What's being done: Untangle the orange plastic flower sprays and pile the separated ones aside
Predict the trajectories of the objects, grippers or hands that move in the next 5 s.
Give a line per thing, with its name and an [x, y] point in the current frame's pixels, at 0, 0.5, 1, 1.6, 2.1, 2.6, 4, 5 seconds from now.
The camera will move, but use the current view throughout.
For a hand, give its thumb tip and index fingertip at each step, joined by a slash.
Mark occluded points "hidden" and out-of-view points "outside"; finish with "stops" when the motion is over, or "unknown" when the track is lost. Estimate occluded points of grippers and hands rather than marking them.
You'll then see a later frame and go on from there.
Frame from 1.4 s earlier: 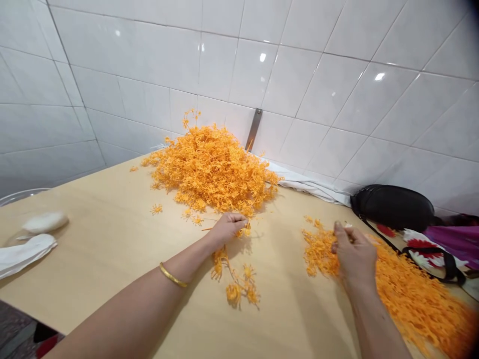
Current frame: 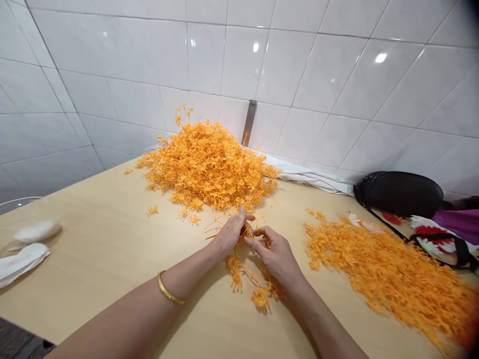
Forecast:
orange plastic flower spray: [249, 271] [263, 269] [267, 266] [261, 274] [262, 274] [272, 274] [276, 236] [266, 266]
left hand: [245, 208]/[257, 220] [256, 237]/[253, 245] [258, 243]/[246, 245] [256, 245]/[254, 241] [260, 242]/[256, 245] [267, 241]/[259, 243] [260, 232]/[263, 236] [265, 237]/[257, 239]
right hand: [252, 238]/[254, 240] [275, 224]/[278, 236] [338, 217]/[335, 227] [259, 236]/[257, 236] [283, 230]/[285, 238] [291, 220]/[287, 225] [280, 232]/[281, 246] [266, 234]/[268, 239]

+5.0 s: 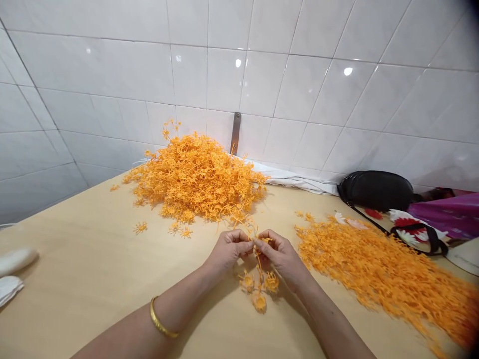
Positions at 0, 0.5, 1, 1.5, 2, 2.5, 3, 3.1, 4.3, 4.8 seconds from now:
orange plastic flower spray: [258, 273] [247, 269] [263, 263] [263, 263] [253, 265] [254, 267] [254, 270] [254, 270] [253, 270] [248, 267]
left hand: [256, 244]/[249, 247] [252, 240]/[246, 239] [248, 232]/[243, 235] [251, 234]/[242, 238] [246, 231]/[239, 236] [247, 231]/[240, 237] [249, 233]/[243, 239] [249, 232]/[243, 239] [250, 234]/[244, 241] [245, 229]/[239, 240]
right hand: [257, 240]/[259, 246] [252, 243]/[258, 248] [261, 231]/[265, 243] [270, 224]/[274, 236] [268, 235]/[275, 240] [261, 240]/[265, 251] [261, 240]/[270, 253] [262, 239]/[270, 253] [307, 234]/[302, 230] [261, 241]/[261, 248]

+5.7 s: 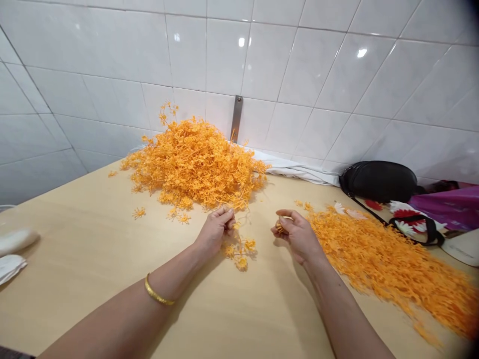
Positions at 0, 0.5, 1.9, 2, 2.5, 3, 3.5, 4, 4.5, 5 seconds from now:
orange plastic flower spray: [240, 246] [239, 247] [247, 246] [248, 245] [248, 248] [249, 252] [248, 250] [245, 243] [243, 231] [243, 237]
left hand: [236, 209]/[230, 219] [238, 211]/[233, 221] [249, 226]/[245, 231] [246, 225]/[244, 228] [254, 240]/[250, 232] [253, 242]/[249, 241] [256, 240]/[252, 244] [256, 229]/[248, 237] [243, 217]/[240, 221] [246, 219]/[241, 226]
right hand: [280, 216]/[283, 216] [274, 214]/[265, 225] [252, 238]/[248, 239] [254, 237]/[249, 234] [254, 231]/[261, 234] [252, 233]/[252, 232] [250, 230]/[253, 241] [252, 218]/[254, 232] [270, 215]/[270, 217] [246, 225]/[247, 238]

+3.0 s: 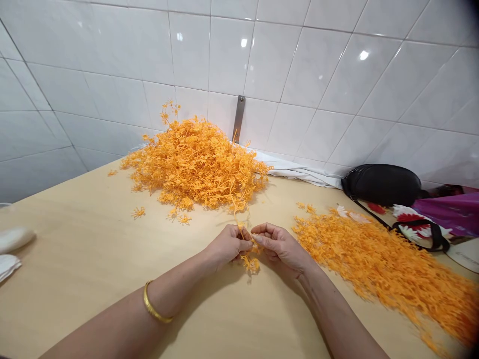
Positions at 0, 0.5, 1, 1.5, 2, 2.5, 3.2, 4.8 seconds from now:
orange plastic flower spray: [251, 255] [250, 254] [247, 246] [244, 234] [244, 240] [240, 238] [240, 248] [249, 238]
left hand: [255, 245]/[251, 244] [258, 243]/[254, 247] [259, 232]/[250, 241] [245, 219]/[241, 223] [247, 221]/[243, 229] [245, 219]/[241, 225] [250, 221]/[244, 225] [263, 235]/[257, 242]
right hand: [255, 236]/[255, 235] [252, 233]/[255, 244] [254, 220]/[256, 235] [273, 218]/[273, 219] [248, 228]/[249, 241] [276, 220]/[276, 217] [239, 249]/[251, 267] [327, 270]/[336, 255]

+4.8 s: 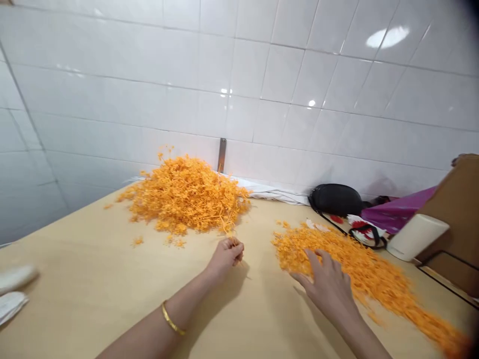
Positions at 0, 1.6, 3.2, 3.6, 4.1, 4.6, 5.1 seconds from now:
orange plastic flower spray: hidden hidden hidden hidden hidden [193, 128] [227, 194]
left hand: [246, 245]/[242, 252] [215, 247]/[220, 235] [230, 236]/[235, 234] [228, 229]/[226, 205] [194, 185]/[196, 185] [184, 118]/[187, 121] [216, 192]/[218, 199]

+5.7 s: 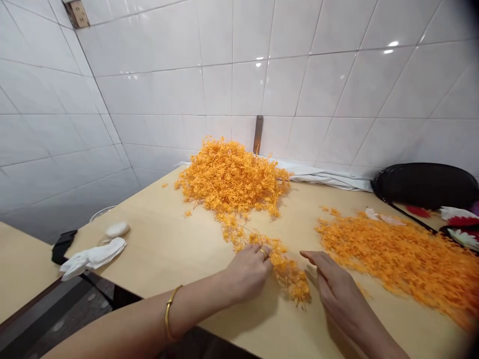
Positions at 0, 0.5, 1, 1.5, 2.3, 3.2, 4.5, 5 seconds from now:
orange plastic flower spray: [271, 254] [246, 244] [259, 251] [275, 259] [271, 261] [278, 252] [271, 255] [256, 263]
left hand: [267, 272]/[265, 272] [224, 191]/[223, 190] [210, 189]/[208, 190] [239, 221]/[237, 217] [242, 250]/[245, 258] [264, 220]/[259, 237] [248, 225]/[247, 220] [257, 207]/[250, 214]
right hand: [313, 268]/[298, 257] [260, 271]/[248, 256] unknown

